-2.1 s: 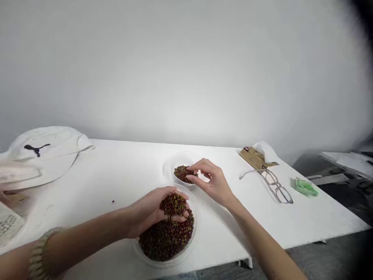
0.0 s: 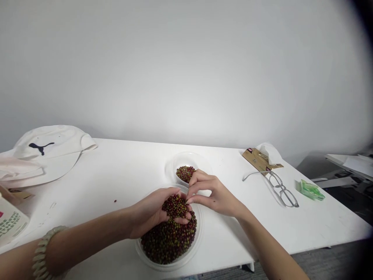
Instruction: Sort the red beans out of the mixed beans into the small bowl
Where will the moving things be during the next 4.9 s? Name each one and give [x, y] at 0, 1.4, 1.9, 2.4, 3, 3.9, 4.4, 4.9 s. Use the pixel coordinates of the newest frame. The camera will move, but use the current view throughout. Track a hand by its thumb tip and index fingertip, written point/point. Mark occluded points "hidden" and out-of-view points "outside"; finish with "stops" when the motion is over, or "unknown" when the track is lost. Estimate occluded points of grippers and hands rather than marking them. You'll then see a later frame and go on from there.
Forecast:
left hand: [182, 191]/[191, 204] [180, 189]/[190, 201] [182, 195]/[192, 206] [181, 191]/[190, 201] [185, 193]/[192, 211] [184, 223]/[192, 221] [181, 187]/[192, 202] [185, 194]/[195, 209]
right hand: [188, 201]/[186, 201] [198, 171]/[196, 168] [185, 203]/[181, 200] [194, 179]/[193, 180] [191, 179]/[185, 174] [185, 196]/[178, 192] [187, 200]/[184, 198] [184, 209]/[182, 207]

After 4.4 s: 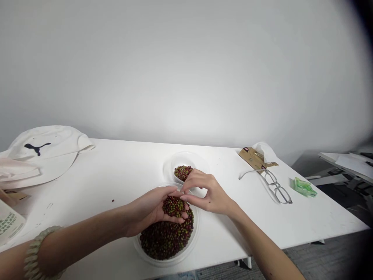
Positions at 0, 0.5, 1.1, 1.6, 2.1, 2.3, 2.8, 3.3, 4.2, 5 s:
left hand: [178, 186]/[189, 200] [182, 192]/[192, 206] [182, 194]/[192, 204] [182, 195]/[191, 204] [181, 191]/[191, 205] [181, 192]/[193, 205] [183, 192]/[192, 209] [182, 194]/[192, 204] [182, 194]/[191, 203] [183, 191]/[193, 208]
right hand: [185, 198]/[182, 196] [182, 207]/[180, 205] [193, 174]/[190, 176] [194, 168]/[196, 172] [186, 194]/[184, 191] [185, 213]/[183, 206] [184, 206]/[184, 207] [194, 172]/[193, 174] [191, 175]/[190, 176] [184, 207]/[184, 207]

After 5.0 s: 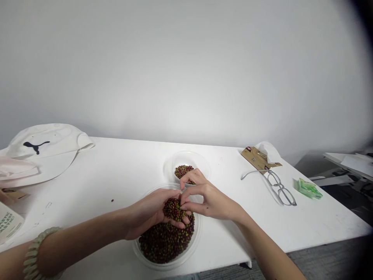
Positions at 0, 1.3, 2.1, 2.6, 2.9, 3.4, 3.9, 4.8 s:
left hand: [183, 192]/[193, 210] [182, 194]/[192, 210] [180, 195]/[191, 209] [183, 197]/[192, 206] [182, 194]/[191, 208] [183, 196]/[187, 205] [182, 195]/[184, 207] [181, 199]/[190, 207]
right hand: [184, 208]/[184, 208] [187, 209]/[184, 205] [188, 208]/[184, 208] [192, 181]/[187, 180] [183, 201]/[180, 194] [177, 215]/[176, 210] [180, 213]/[179, 213] [194, 171]/[191, 171]

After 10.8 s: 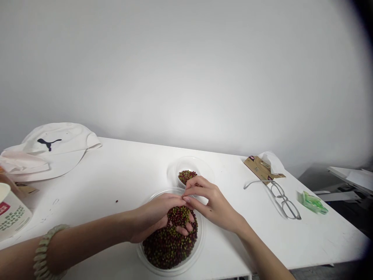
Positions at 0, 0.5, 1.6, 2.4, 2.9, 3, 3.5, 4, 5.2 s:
left hand: [190, 202]/[196, 214] [190, 202]/[196, 214] [188, 203]/[197, 215] [190, 203]/[198, 216] [190, 203]/[196, 213] [190, 203]/[196, 213] [188, 197]/[194, 212] [188, 200]/[197, 215] [169, 264]/[195, 241]
right hand: [189, 200]/[183, 201] [189, 200]/[183, 200] [190, 201]/[182, 200] [189, 201]/[182, 201] [195, 194]/[187, 190] [196, 194]/[191, 189] [183, 218]/[184, 214] [190, 206]/[190, 208] [194, 192]/[188, 186]

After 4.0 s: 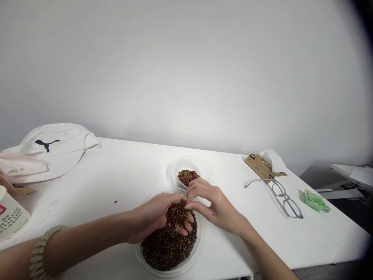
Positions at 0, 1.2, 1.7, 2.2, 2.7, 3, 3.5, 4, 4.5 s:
left hand: [187, 201]/[196, 216] [167, 266]/[194, 242] [183, 229]/[192, 223] [183, 194]/[190, 207] [184, 199]/[193, 209] [186, 201]/[194, 212] [183, 198]/[192, 210] [184, 195]/[192, 210] [184, 194]/[190, 209]
right hand: [188, 206]/[189, 209] [193, 192]/[187, 186] [191, 196]/[184, 193] [183, 218]/[180, 215] [201, 179]/[197, 178] [203, 172]/[198, 168] [202, 175]/[199, 170] [181, 220]/[178, 217] [182, 220]/[180, 218]

